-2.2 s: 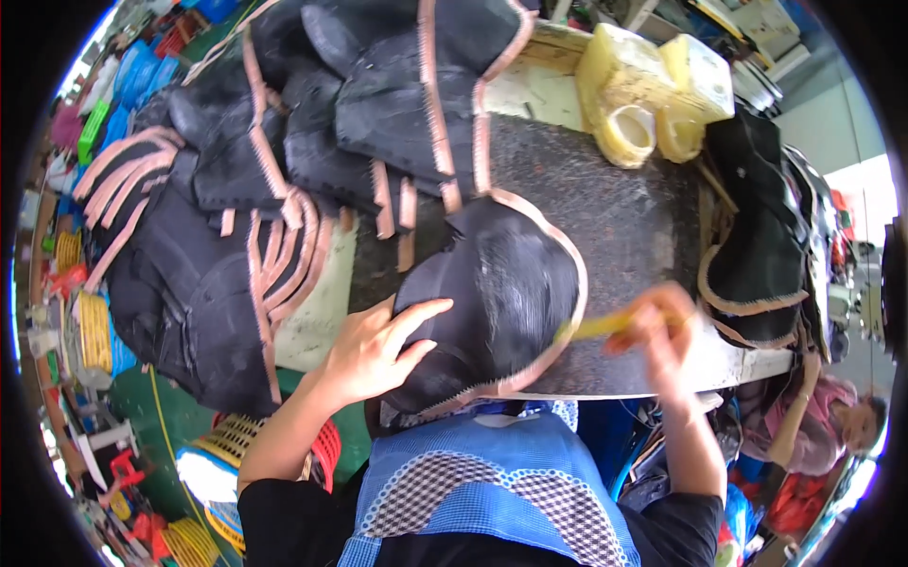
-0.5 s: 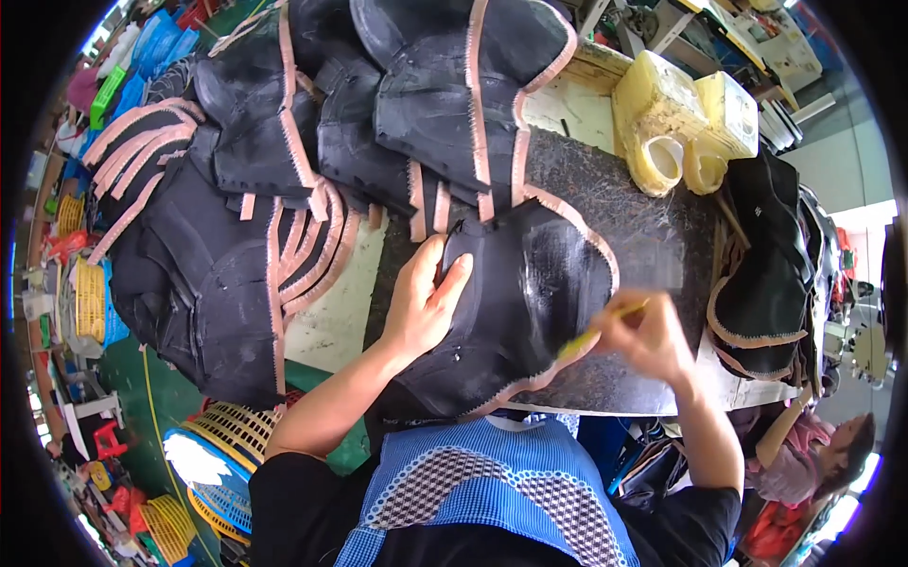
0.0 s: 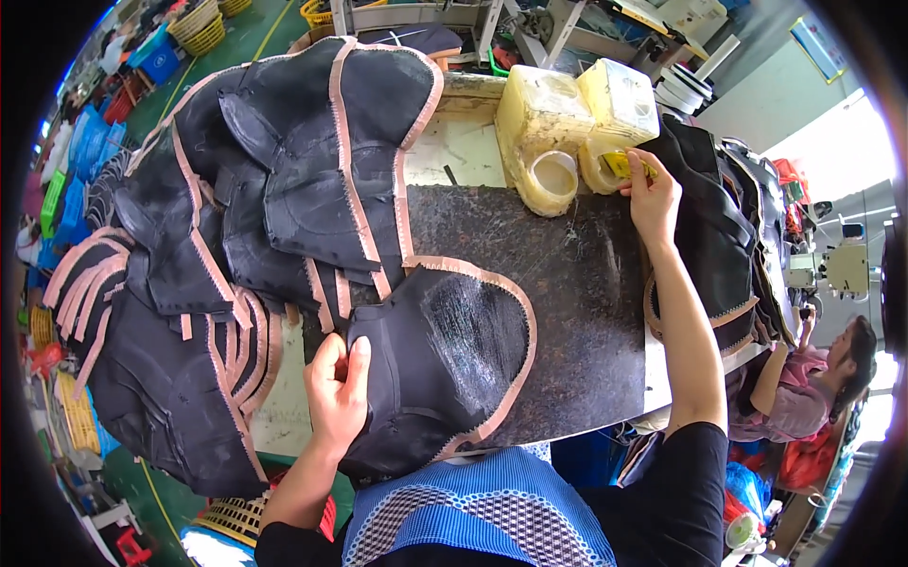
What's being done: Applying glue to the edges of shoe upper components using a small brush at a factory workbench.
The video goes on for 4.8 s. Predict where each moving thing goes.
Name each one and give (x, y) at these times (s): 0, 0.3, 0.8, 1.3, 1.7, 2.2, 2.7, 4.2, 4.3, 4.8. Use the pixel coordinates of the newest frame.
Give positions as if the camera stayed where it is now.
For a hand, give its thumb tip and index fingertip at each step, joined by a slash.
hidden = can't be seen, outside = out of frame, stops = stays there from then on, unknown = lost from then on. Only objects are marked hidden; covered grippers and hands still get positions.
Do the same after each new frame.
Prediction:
yellow glue brush: (621, 164) (626, 181) (443, 336) (449, 323) (471, 383) (437, 292) (452, 336) (384, 364) (400, 378) (418, 384)
flat black shoe upper with pink trim: (426, 366) (428, 362) (413, 379) (420, 375) (427, 377) (417, 386) (418, 376) (395, 317) (397, 312) (404, 322)
left hand: (365, 342)/(345, 375) (357, 339)/(360, 342) (370, 333)/(358, 357) (370, 330)/(360, 354) (375, 334)/(367, 327) (366, 343)/(371, 318) (371, 300)/(378, 275) (372, 415)/(355, 392) (372, 415)/(357, 398) (366, 415)/(355, 409)
right hand: (631, 156)/(626, 154) (651, 173)/(641, 178) (453, 319)/(449, 324) (459, 336)/(462, 341) (486, 372)/(490, 372) (457, 266)/(437, 272) (465, 335)/(442, 332) (393, 371)/(397, 363) (403, 373)/(409, 364) (424, 385)/(425, 374)

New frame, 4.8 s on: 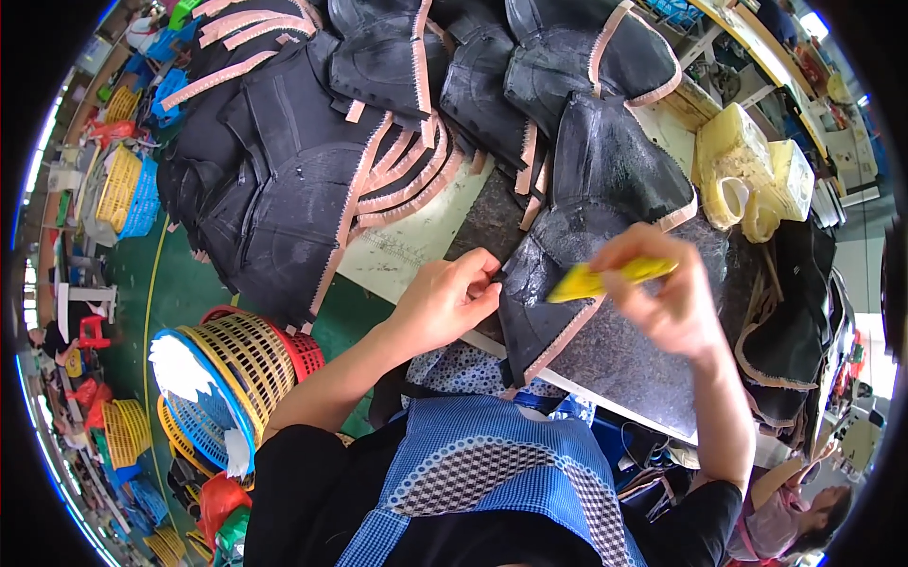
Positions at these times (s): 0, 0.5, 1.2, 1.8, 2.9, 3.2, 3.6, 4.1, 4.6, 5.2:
yellow glue brush: (599, 278) (571, 279) (741, 327) (695, 206) hidden hidden hidden (148, 480) (220, 561) hidden
flat black shoe upper with pink trim: (593, 227) (592, 221) outside (431, 34) hidden hidden hidden hidden hidden hidden
left hand: (497, 293)/(488, 281) (506, 296)/(511, 277) unknown
right hand: (607, 280)/(608, 273) (623, 245)/(598, 250) (753, 342)/(756, 320) (742, 187)/(720, 179) (214, 161)/(225, 179) (176, 250)/(182, 267) (125, 431)/(132, 434) (136, 488)/(144, 486) outside outside

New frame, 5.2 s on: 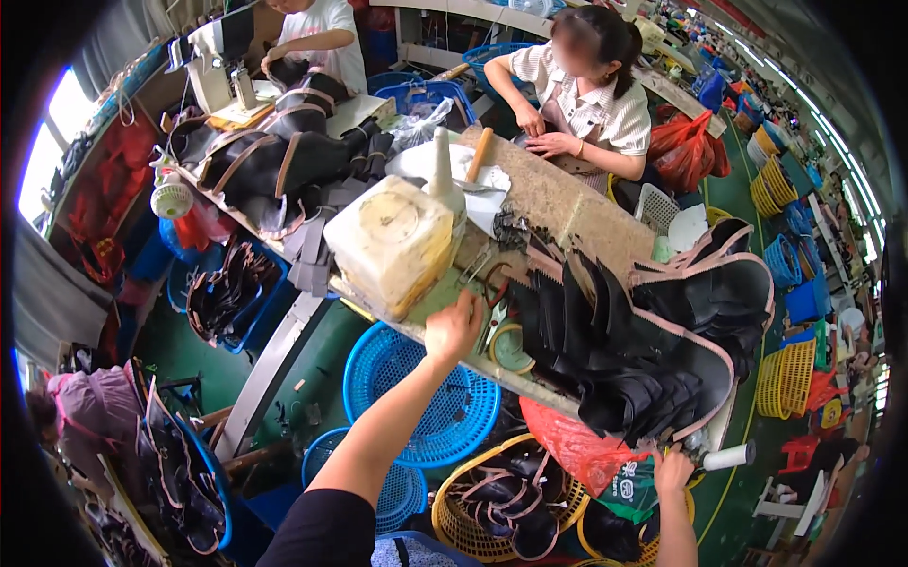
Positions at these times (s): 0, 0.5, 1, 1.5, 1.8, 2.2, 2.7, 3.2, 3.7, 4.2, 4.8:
stitched black boot upper with pink trim: hidden (546, 97) (546, 97) (546, 97) (546, 97) (546, 97) (546, 97) (547, 293) (556, 489) outside outside
left hand: (480, 303)/(471, 303) (484, 319)/(472, 314) (485, 319)/(469, 314) (483, 319)/(467, 315) (478, 319)/(464, 315) (475, 323)/(463, 318) (462, 320)/(452, 302) (531, 249)/(523, 215) (528, 392)/(505, 358) outside outside
right hand: (655, 453)/(675, 451) (650, 463)/(679, 449) (651, 463)/(678, 450) (649, 464)/(678, 450) (648, 461)/(674, 452) (647, 462)/(674, 452) (649, 462)/(678, 447) (650, 450)/(678, 443) (663, 445)/(681, 432) outside outside

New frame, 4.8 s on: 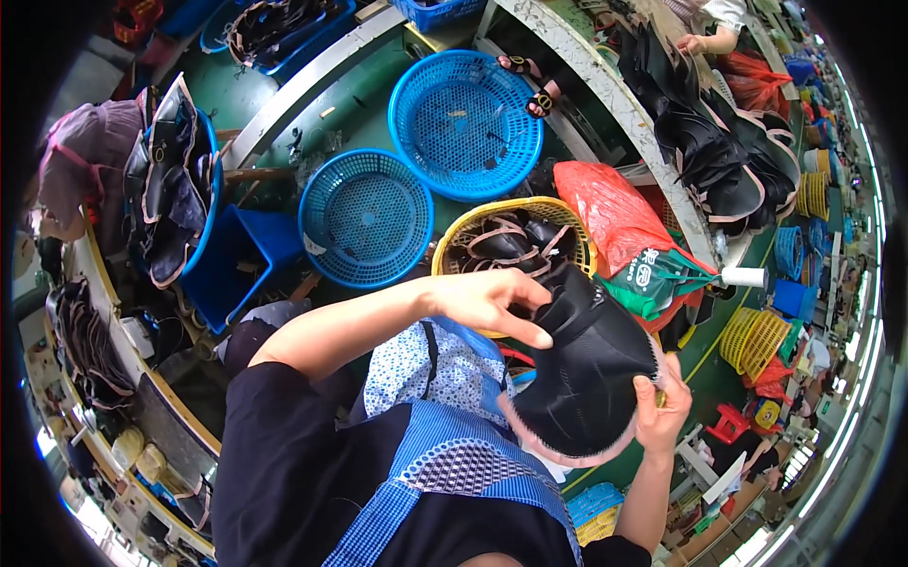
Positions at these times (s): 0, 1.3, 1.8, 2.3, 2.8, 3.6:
yellow glue brush: (661, 395) (642, 359) (643, 370) (629, 381) (717, 317) (619, 393)
stitched black boot upper with pink trim: (585, 369) (528, 375) (557, 366) (564, 376) (692, 133) (656, 5)
left hand: (548, 338)/(556, 332) (576, 343)/(569, 325) (568, 325)/(563, 310) (552, 364)/(546, 342) (578, 129)/(584, 125) (592, 29)/(593, 19)
right hand: (636, 374)/(641, 371) (599, 370)/(609, 364) (601, 375)/(609, 368) (588, 383)/(610, 372) (718, 274)/(726, 260) (611, 377)/(610, 374)

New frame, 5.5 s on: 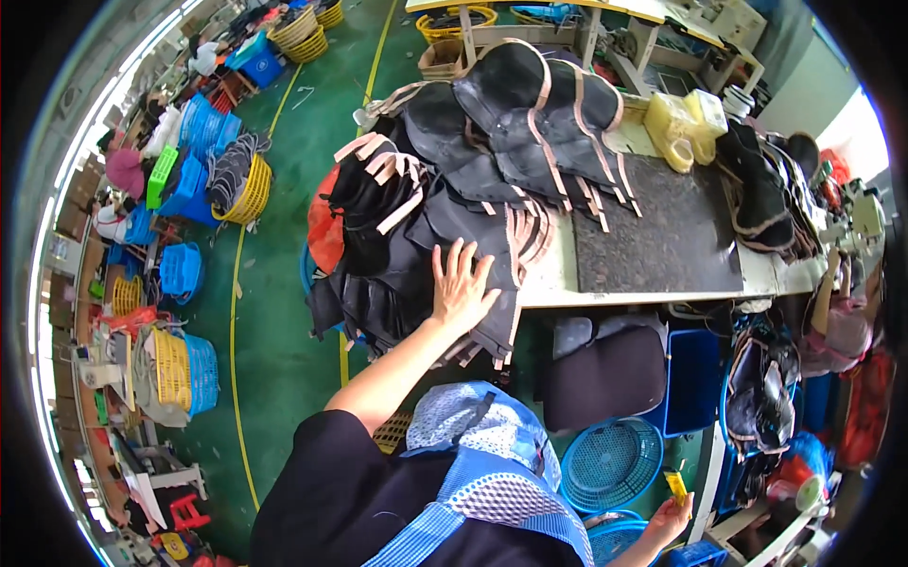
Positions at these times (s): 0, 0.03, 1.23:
yellow glue brush: (677, 486) (678, 482) (700, 150)
left hand: (499, 302)/(493, 280) (491, 297)/(488, 272) (468, 260)/(466, 246)
right hand: (693, 496)/(689, 493) (696, 491)/(691, 488) (710, 146)/(704, 140)

